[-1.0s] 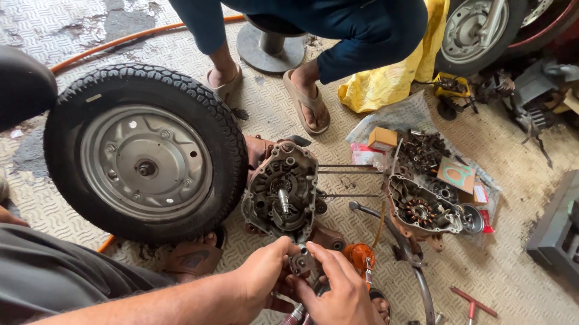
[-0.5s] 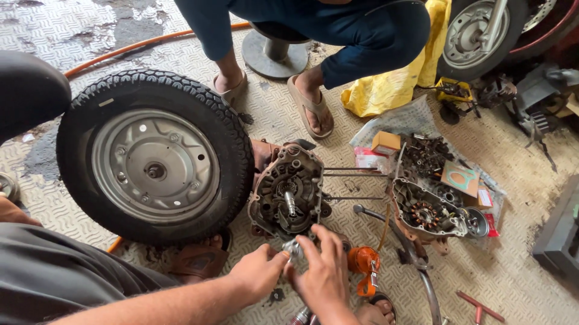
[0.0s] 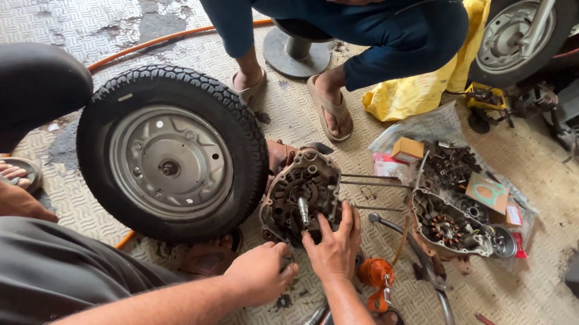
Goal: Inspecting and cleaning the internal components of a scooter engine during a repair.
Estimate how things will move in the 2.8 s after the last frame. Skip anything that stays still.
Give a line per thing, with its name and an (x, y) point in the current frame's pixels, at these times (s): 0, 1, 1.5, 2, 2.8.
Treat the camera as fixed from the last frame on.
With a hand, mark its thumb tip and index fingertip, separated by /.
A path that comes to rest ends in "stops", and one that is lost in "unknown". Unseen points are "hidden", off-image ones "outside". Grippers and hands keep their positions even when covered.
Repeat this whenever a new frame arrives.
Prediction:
left hand: (297, 269)/(284, 258) (296, 269)/(288, 259) (303, 234)/(297, 227) (298, 227)/(297, 225) (300, 224)/(297, 225)
right hand: (305, 235)/(318, 216) (310, 234)/(319, 214) (316, 234)/(316, 210) (317, 232)/(319, 211) (323, 228)/(335, 203)

